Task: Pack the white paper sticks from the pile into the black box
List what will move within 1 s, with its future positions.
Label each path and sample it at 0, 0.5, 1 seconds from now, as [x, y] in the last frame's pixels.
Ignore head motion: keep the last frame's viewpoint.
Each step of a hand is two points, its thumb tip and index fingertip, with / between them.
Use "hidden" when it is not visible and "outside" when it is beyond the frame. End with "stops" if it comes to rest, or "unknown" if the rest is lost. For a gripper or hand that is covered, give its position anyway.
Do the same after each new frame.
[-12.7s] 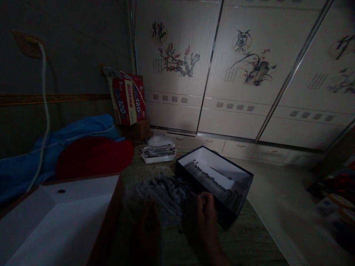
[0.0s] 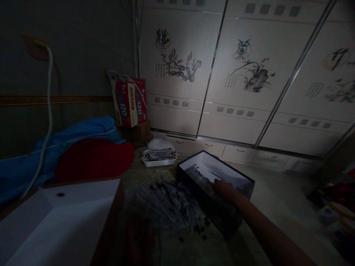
white paper stick: hidden [176, 213] [184, 232]
left hand: [150, 223]/[145, 213] [167, 228]/[171, 221] [167, 238]/[175, 229]
right hand: [214, 191]/[214, 189] [186, 226]/[184, 224] [194, 222]/[186, 217]

